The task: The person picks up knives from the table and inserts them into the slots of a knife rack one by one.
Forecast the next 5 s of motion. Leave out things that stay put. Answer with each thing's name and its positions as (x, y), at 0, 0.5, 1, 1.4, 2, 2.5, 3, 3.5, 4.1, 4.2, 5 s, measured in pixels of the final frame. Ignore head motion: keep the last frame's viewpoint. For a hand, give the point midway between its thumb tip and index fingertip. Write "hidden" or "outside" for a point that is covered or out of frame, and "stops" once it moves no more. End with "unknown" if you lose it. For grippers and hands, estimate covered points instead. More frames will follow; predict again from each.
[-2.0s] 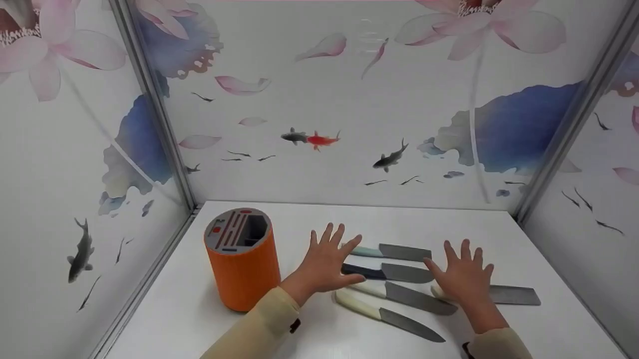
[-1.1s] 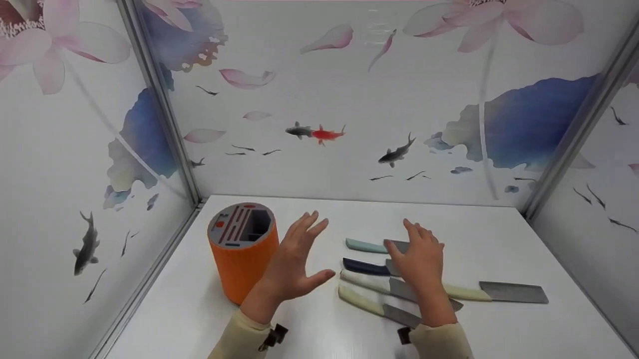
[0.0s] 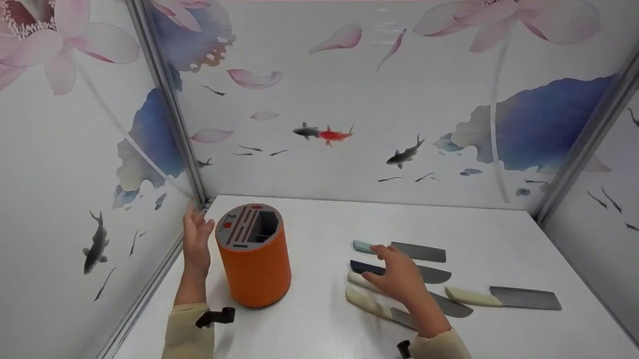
orange cylindrical knife rack: (254, 256) (258, 258) (274, 262) (275, 264) (276, 262) stops
cream-handled pointed knife: (393, 314) (393, 314) (393, 314) (391, 316) (393, 315) (386, 303) (373, 279) (375, 274) stops
left hand: (211, 213) (236, 220) (253, 221) (254, 222) (254, 222) (254, 222) (254, 222) (254, 223) (252, 221) (250, 220) (283, 242)
right hand: (370, 263) (371, 295) (373, 298) (368, 299) (362, 297) (358, 290) (363, 269) (374, 256) (379, 251) stops

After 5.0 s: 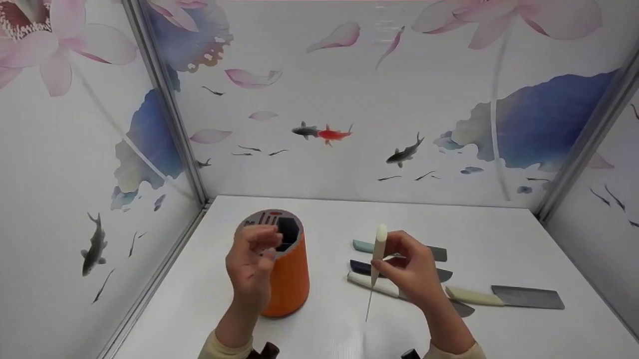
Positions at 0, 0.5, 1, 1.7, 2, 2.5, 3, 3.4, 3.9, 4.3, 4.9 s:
cream-handled pointed knife: (375, 272) (365, 278) (353, 284) (346, 286) (347, 287) (345, 289) (345, 290) (341, 293) (316, 280) (286, 270) (257, 265)
left hand: (280, 242) (343, 267) (354, 275) (354, 280) (355, 280) (355, 279) (355, 279) (351, 283) (322, 267) (289, 256) (254, 257)
right hand: (378, 253) (368, 259) (354, 267) (347, 272) (348, 272) (347, 272) (347, 272) (392, 238) (332, 250) (309, 265) (298, 263)

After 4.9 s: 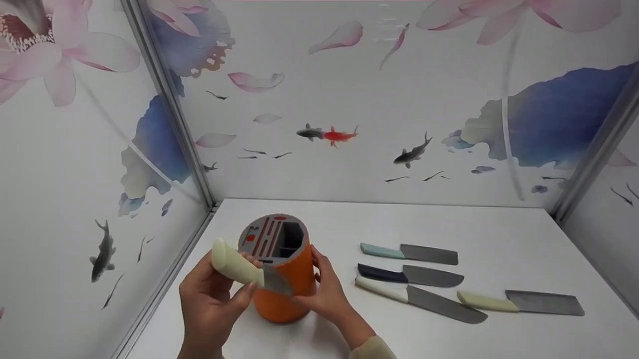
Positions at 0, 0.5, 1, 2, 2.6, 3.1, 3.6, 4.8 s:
cream-handled pointed knife: (260, 276) (227, 271) (240, 239) (261, 227) (266, 224) stops
left hand: (257, 267) (220, 273) (236, 241) (262, 220) (270, 217) (246, 217) (253, 233) (263, 249)
right hand: (304, 268) (303, 267) (302, 267) (302, 268) (302, 269) (302, 268) (302, 268) (316, 261)

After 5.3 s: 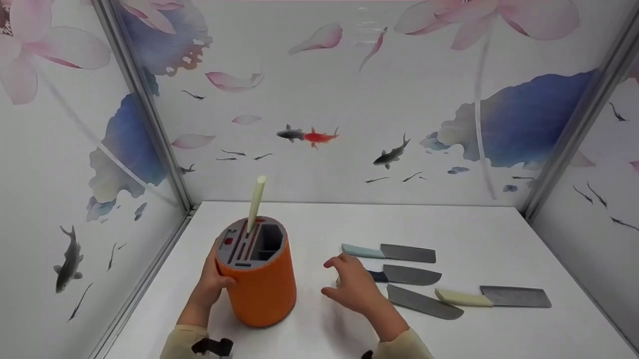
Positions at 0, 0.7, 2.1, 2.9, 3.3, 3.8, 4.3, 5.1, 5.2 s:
white-handled santoku knife: (395, 295) (393, 296) (393, 303) (369, 293) (385, 289) (379, 279) (379, 280) (372, 278) (371, 278)
left hand: (244, 251) (243, 251) (242, 251) (243, 251) (243, 252) (242, 252) (243, 252) (205, 245) (212, 251)
right hand: (328, 278) (359, 283) (345, 297) (338, 284) (365, 260) (390, 246) (404, 238) (388, 240) (387, 242)

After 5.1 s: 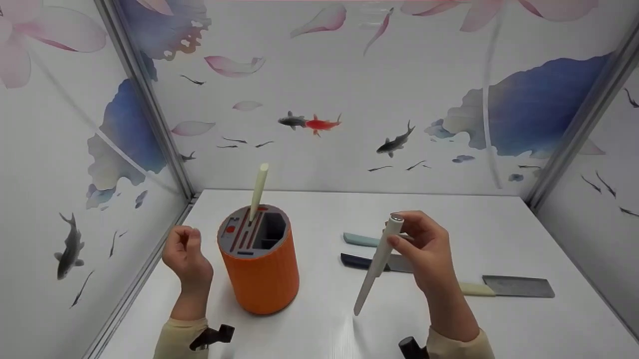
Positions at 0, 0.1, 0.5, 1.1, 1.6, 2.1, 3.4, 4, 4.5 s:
white-handled santoku knife: (375, 267) (374, 267) (370, 271) (365, 277) (361, 276) (359, 275) (356, 277) (354, 280) (342, 279)
left hand: (205, 233) (212, 239) (315, 270) (360, 254) (368, 257) (369, 257) (372, 258) (369, 261) (357, 258)
right hand: (392, 229) (391, 231) (381, 234) (373, 239) (369, 239) (370, 237) (365, 239) (361, 242) (369, 224)

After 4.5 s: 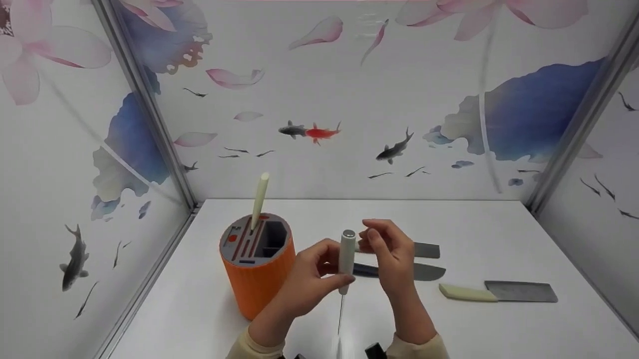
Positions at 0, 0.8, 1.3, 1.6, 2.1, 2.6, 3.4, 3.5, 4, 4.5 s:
white-handled santoku knife: (343, 286) (286, 267) (260, 249) (258, 243) (231, 223) (200, 217) (225, 215) (230, 214) (241, 221) (246, 222)
left hand: (357, 265) (292, 239) (254, 227) (250, 223) (213, 209) (184, 205) (219, 200) (227, 200) (242, 205) (250, 207)
right hand: (369, 231) (311, 257) (291, 265) (285, 265) (285, 266) stops

